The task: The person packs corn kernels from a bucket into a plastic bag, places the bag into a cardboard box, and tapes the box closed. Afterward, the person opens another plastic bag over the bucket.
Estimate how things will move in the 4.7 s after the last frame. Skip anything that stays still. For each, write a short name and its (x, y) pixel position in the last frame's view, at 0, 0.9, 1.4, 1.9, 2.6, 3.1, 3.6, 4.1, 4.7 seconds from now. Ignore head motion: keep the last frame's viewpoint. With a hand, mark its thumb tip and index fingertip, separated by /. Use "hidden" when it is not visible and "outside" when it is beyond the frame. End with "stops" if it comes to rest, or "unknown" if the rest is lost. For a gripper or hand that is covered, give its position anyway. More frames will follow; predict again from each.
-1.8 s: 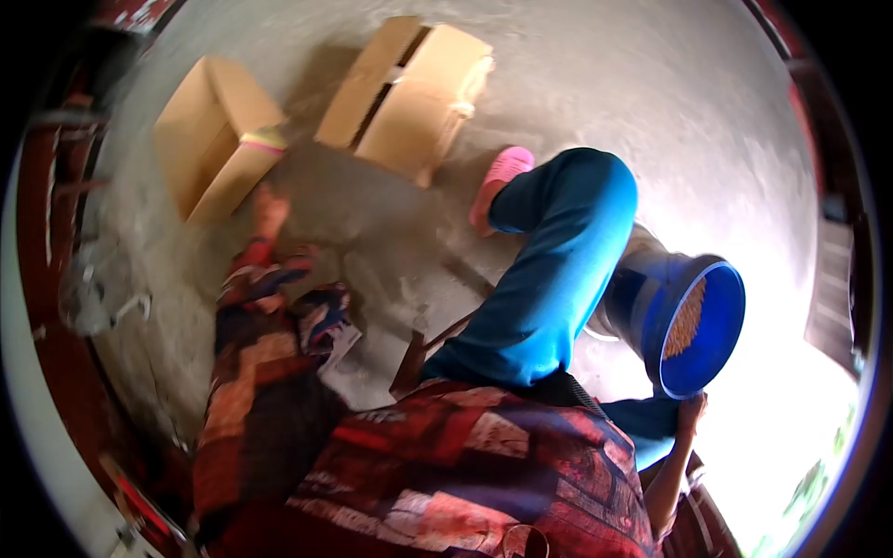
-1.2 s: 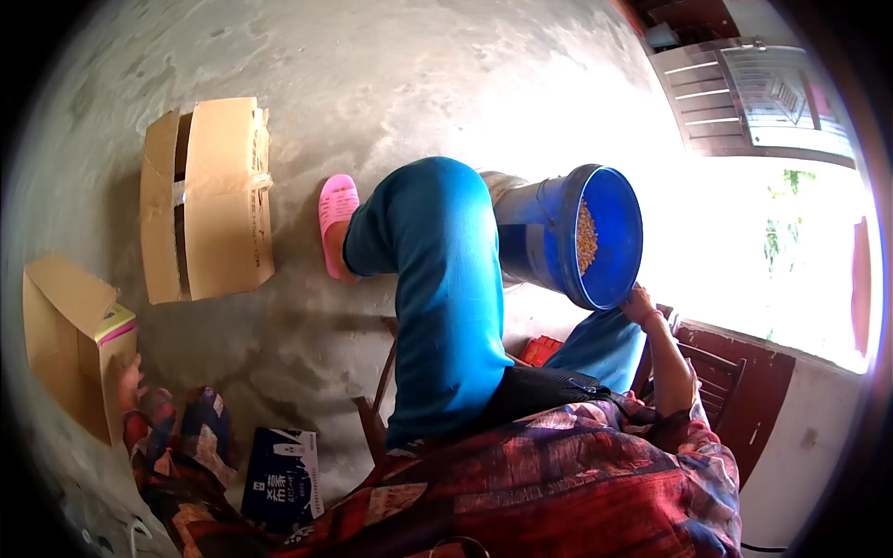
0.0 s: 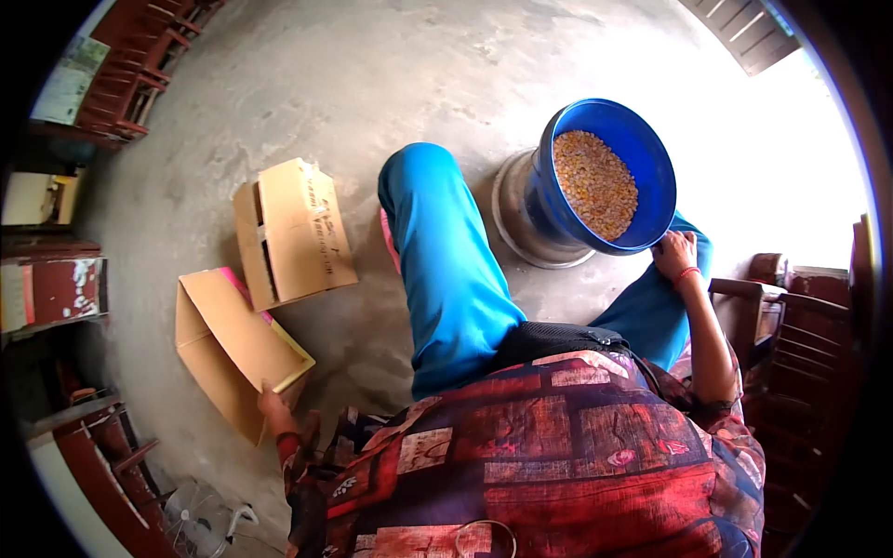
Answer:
open cardboard box with pink print: (240, 349) (149, 187) (422, 73) (431, 140) (448, 121) stops
clear plastic bag: hidden hidden hidden hidden hidden hidden (637, 383) (642, 383) (716, 379)
left hand: (261, 380)/(269, 388) (67, 192)/(87, 204) (374, 129)/(363, 136) (412, 252)/(403, 264) (406, 228)/(411, 237) (474, 86)/(469, 67) (550, 111)/(544, 99) (532, 130)/(529, 132) (536, 128)/(544, 114)
right hand: (659, 247)/(659, 245) (659, 246)/(661, 250) (657, 256)/(657, 258) (654, 250)/(654, 253) (653, 255)/(652, 260) (648, 257)/(646, 256) (653, 385)/(657, 382) (622, 396)/(627, 396) (738, 383)/(737, 376)

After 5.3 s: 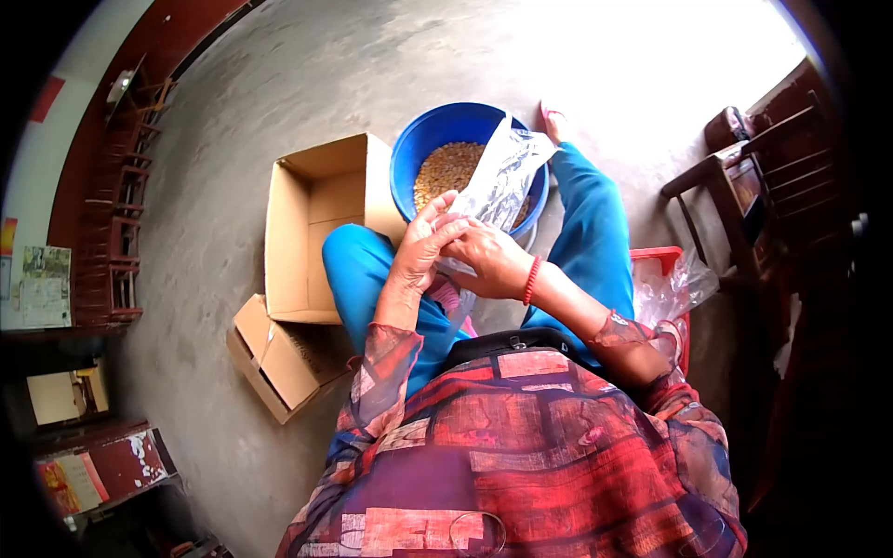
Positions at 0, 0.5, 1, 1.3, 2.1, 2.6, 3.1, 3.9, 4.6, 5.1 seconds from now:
clear plastic bag: (500, 181) (472, 213) (478, 206) (483, 223) (479, 224) (483, 220) (472, 216) (454, 193) (494, 214) (494, 206)
left hand: (463, 222)/(458, 196) (435, 189)/(445, 183) (460, 195)/(447, 175) (456, 216)/(461, 212) (423, 208)/(443, 204) (426, 180)/(427, 164) (409, 190)/(404, 179) (406, 187)/(412, 171) (421, 203)/(427, 183) (421, 208)/(425, 193)
right hand: (455, 277)/(446, 257) (501, 201)/(495, 181) (472, 228)/(462, 207) (487, 216)/(472, 190) (538, 189)/(530, 185) (546, 233)/(523, 221) (554, 232)/(534, 235) (534, 206)/(521, 221) (511, 215)/(508, 227) (521, 194)/(514, 204)

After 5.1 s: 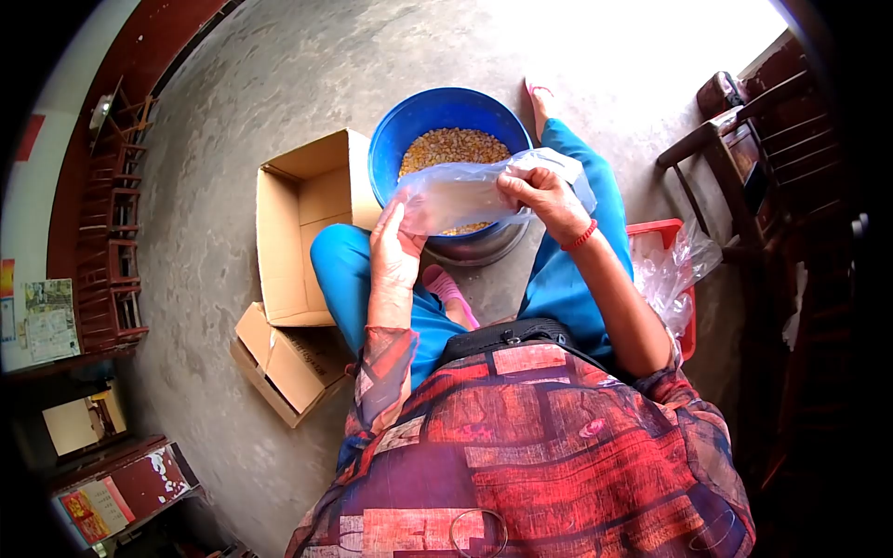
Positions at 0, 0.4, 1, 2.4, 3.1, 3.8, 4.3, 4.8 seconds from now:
clear plastic bag: (477, 195) (489, 193) (465, 200) (462, 180) (463, 197) (460, 177) (456, 191) (431, 192)
left hand: (400, 204)/(405, 189) (385, 214)/(392, 212) (437, 201)/(434, 199) (385, 207)/(379, 193) (420, 184)/(420, 175) (430, 228)/(423, 226) (374, 198)/(392, 198) (388, 193)/(401, 194)
right hand: (502, 182)/(497, 192) (492, 179)/(500, 189) (459, 207)/(458, 212) (550, 137)/(543, 134) (486, 158)/(483, 156) (549, 150)/(549, 120) (547, 146)/(528, 129) (478, 224)/(459, 205)

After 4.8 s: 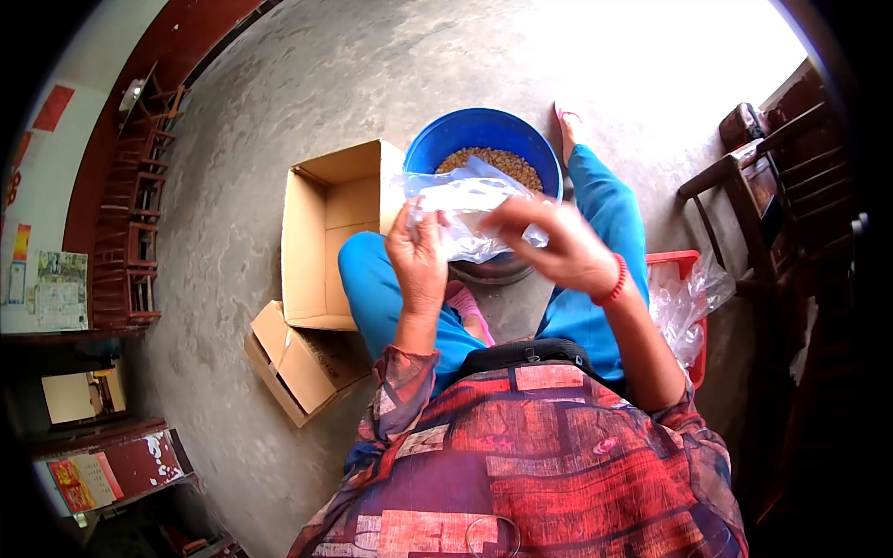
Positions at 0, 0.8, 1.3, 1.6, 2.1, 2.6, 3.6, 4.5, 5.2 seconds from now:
clear plastic bag: (467, 209) (512, 190) (477, 238) (481, 244) (478, 246) (470, 244) (458, 186) (470, 155) (467, 161)
left hand: (427, 206)/(438, 209) (457, 258)/(474, 274) (416, 238)/(429, 249) (433, 236)/(437, 252) (433, 236)/(435, 250) (438, 239)/(430, 254) (402, 171)/(409, 171) (408, 151)/(408, 150) (417, 165)/(419, 131)
right hand: (510, 243)/(495, 223) (518, 178)/(516, 158) (472, 261)/(455, 207) (493, 233)/(496, 229) (491, 233)/(497, 234) (496, 208)/(490, 179) (502, 138)/(504, 147) (510, 113)/(504, 115) (506, 125)/(509, 122)

